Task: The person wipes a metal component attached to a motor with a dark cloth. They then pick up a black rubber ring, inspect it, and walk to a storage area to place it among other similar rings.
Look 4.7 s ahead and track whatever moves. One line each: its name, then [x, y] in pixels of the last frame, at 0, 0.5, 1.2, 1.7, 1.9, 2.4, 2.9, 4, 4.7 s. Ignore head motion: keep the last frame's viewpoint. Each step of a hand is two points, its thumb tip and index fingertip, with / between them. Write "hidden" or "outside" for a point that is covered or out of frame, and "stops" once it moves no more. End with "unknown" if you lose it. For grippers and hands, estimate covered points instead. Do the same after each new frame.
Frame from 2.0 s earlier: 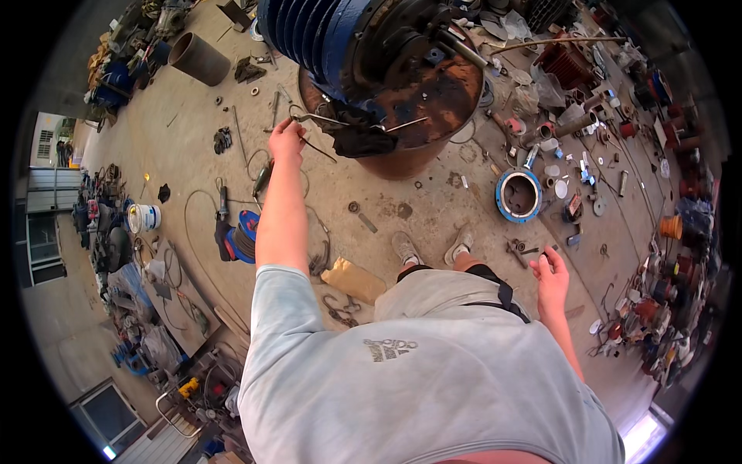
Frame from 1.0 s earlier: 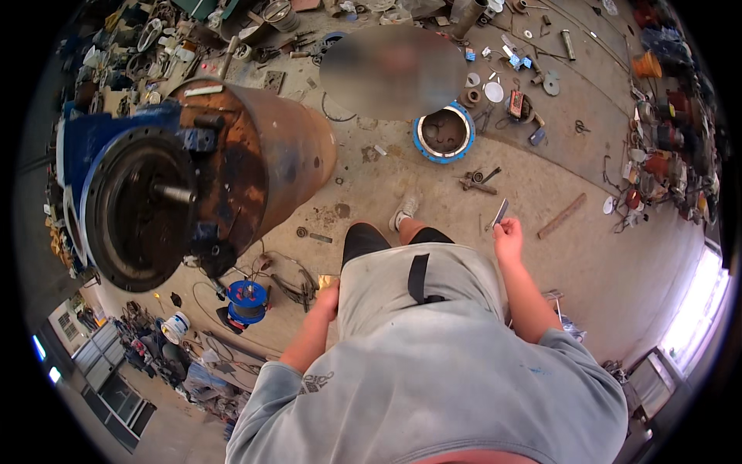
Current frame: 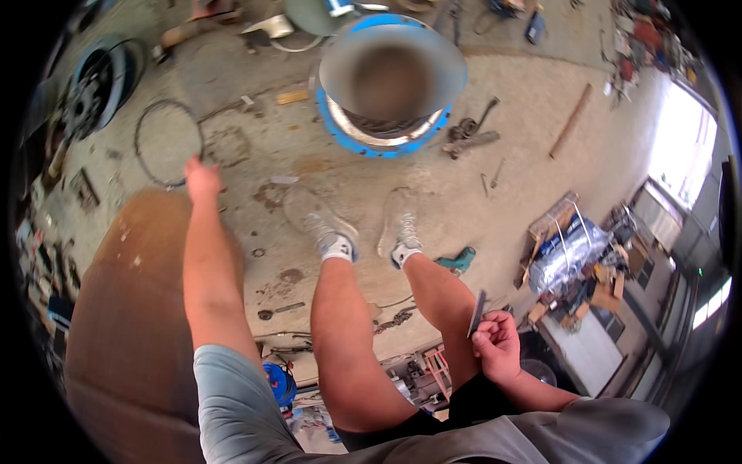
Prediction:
black rubber ring: [168, 143] [193, 176] outside outside [422, 450] [428, 433] [386, 437] outside outside
small flat metal strip: [477, 313] [462, 319] outside hidden outside outside hidden hidden hidden
left hand: [212, 166]/[195, 155] [234, 190]/[238, 182] outside [415, 446]/[409, 446] [428, 425]/[424, 424] [433, 412]/[432, 411] [393, 420]/[392, 418] outside outside
right hand: [475, 335]/[487, 318] [466, 340]/[477, 324] [526, 410]/[520, 387] outside outside outside outside [511, 352]/[502, 355] [478, 444]/[475, 433]

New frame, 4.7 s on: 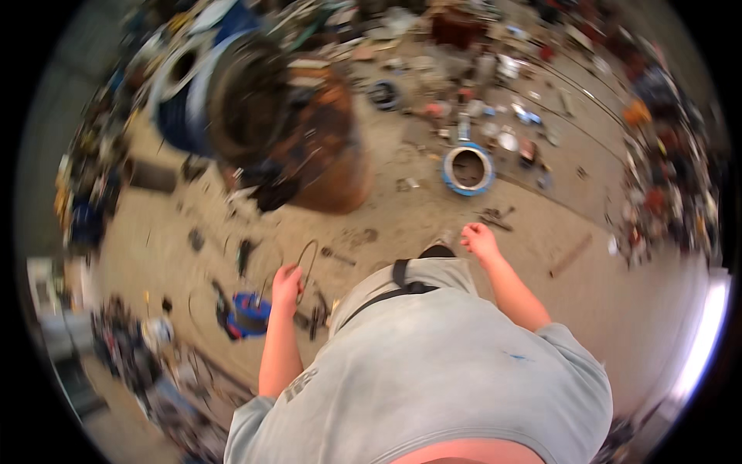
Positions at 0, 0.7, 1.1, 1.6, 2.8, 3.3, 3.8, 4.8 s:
black rubber ring: [305, 267] [256, 223] [262, 215] [264, 216] [260, 232] [285, 288] [350, 256] [423, 278]
dark cloth: [276, 193] [276, 193] [276, 193] [280, 199] [426, 155] [484, 159] [493, 184] [429, 265]
left hand: [300, 271]/[298, 266] [237, 206]/[243, 210] [246, 190]/[248, 196] [247, 190]/[250, 197] [235, 216]/[238, 222] [256, 276]/[260, 279] [346, 247]/[353, 241] [417, 276]/[404, 276]
right hand: [466, 228]/[464, 228] [286, 202]/[297, 212] [297, 196]/[299, 200] [312, 195]/[305, 195] [490, 134]/[473, 134] [490, 156]/[489, 159] [516, 171]/[502, 169] [414, 261]/[407, 261]

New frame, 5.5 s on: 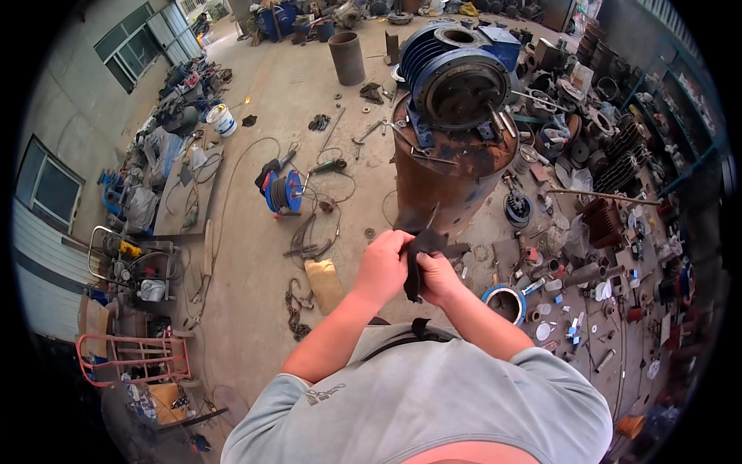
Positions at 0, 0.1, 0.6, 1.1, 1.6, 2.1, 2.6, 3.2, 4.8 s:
black rubber ring: [428, 226] [416, 241] [451, 249] [435, 257] [467, 246] [455, 241] [455, 251] [466, 257] [466, 250]
dark cloth: [424, 255] [427, 260] [468, 245] [436, 264] [477, 252] [455, 263] [480, 244] [500, 241] [489, 247]
left hand: [409, 249]/[412, 240] [415, 249]/[417, 242] [421, 277]/[414, 267] [428, 265]/[427, 261] [436, 279]/[437, 277] [437, 274]/[436, 272] [413, 298]/[414, 286] [403, 303]/[401, 300] [426, 281]/[428, 280]
right hand: [414, 247]/[407, 244] [423, 248]/[416, 245] [490, 217]/[475, 217] [447, 248]/[438, 247] [490, 236]/[476, 236] [453, 259]/[449, 253] [489, 223]/[478, 221] [533, 215]/[526, 213] [500, 232]/[489, 228]

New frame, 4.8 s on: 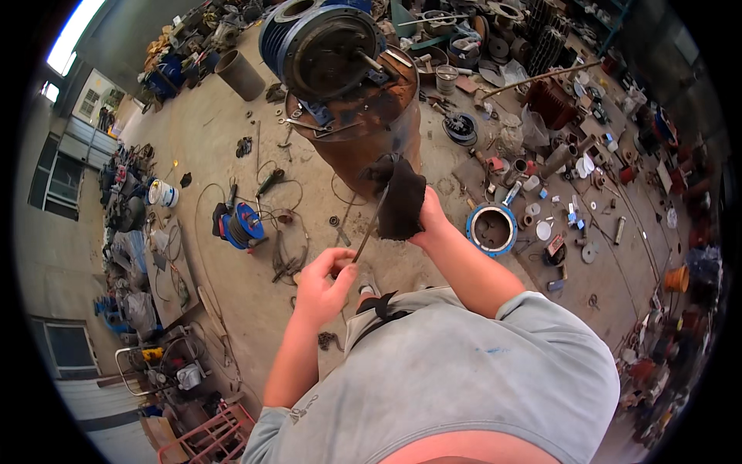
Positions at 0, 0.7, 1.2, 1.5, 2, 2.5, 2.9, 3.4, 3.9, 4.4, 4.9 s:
black rubber ring: [374, 215] [367, 213] [403, 187] [384, 232] [352, 203] [369, 201] [367, 231] [374, 206] [370, 214] [402, 222] [517, 273]
dark cloth: [400, 197] [391, 230] [412, 191] [400, 233] [387, 193] [401, 162] [375, 227] [408, 181] [391, 220] [454, 194] [509, 281]
left hand: [350, 264]/[352, 262] [368, 262]/[366, 260] [378, 249]/[380, 247] [380, 246]/[378, 249] [371, 263]/[370, 254] [350, 255]/[348, 260] [365, 238]/[363, 244] [356, 264]/[353, 259] [373, 237]/[371, 239] [374, 244]/[379, 242] [492, 279]/[491, 280]
right hand: [404, 176]/[390, 179] [409, 191]/[401, 194] [420, 174]/[404, 174] [388, 235]/[385, 237] [399, 172]/[389, 172] [409, 137]/[396, 138] [373, 224]/[369, 226] [419, 159]/[402, 158] [382, 211]/[381, 216] [430, 200]/[420, 203] [517, 280]/[510, 275]

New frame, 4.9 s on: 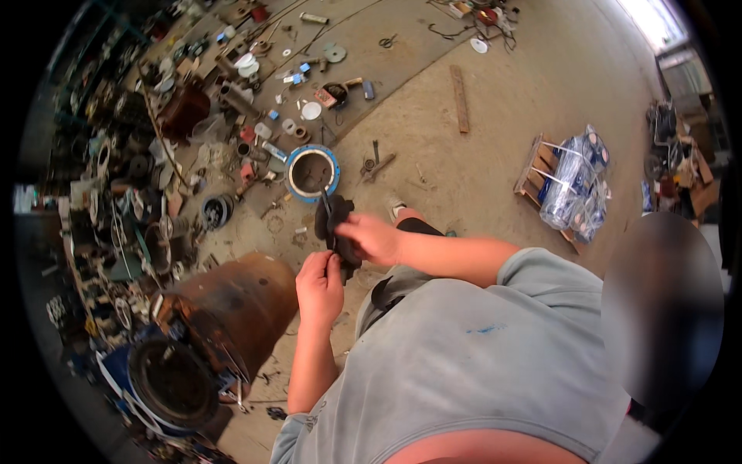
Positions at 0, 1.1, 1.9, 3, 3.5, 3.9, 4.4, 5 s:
black rubber ring: [328, 223] outside outside outside outside outside outside [282, 96]
dark cloth: [337, 230] outside outside outside outside outside outside [289, 96]
folding stool with woven seat: hidden outside outside outside outside outside outside [428, 122]
left hand: [336, 258]/[337, 257] outside outside outside outside outside [434, 14]/[445, 20] [443, 146]/[439, 170]
right hand: [336, 220]/[331, 230] outside outside outside outside outside outside [264, 84]/[274, 81]

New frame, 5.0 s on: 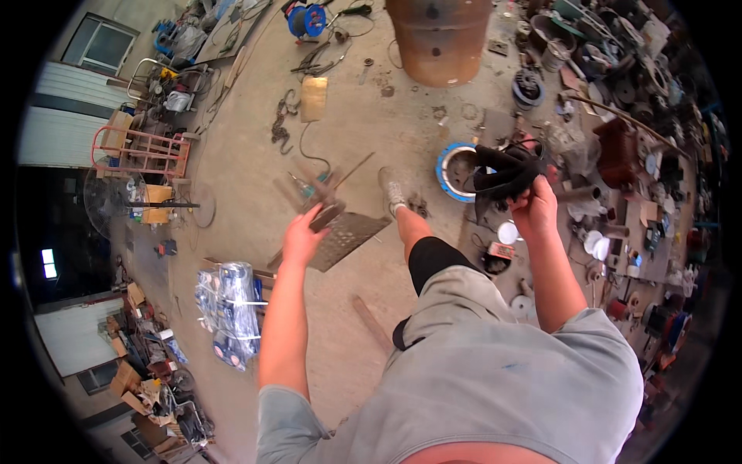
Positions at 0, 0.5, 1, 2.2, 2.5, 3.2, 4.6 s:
black rubber ring: [510, 172] [387, 47] [408, 59] [362, 75] [337, 79] [352, 55] [361, 69]
dark cloth: [503, 176] [389, 47] [406, 61] [364, 75] [339, 76] [363, 67] [369, 72]
folding stool with woven seat: [336, 226] [300, 89] [337, 101] hidden hidden hidden hidden
left hand: [329, 236]/[320, 209] [316, 123]/[320, 104] [337, 119]/[345, 110] [347, 77]/[350, 74] [330, 85]/[335, 84] [342, 58]/[347, 58] [350, 76]/[346, 81]
right hand: [538, 172]/[530, 181] [416, 51]/[412, 53] [413, 62]/[409, 63] [372, 73]/[364, 73] [349, 57]/[344, 61] [377, 58]/[365, 56] [379, 56]/[374, 59]

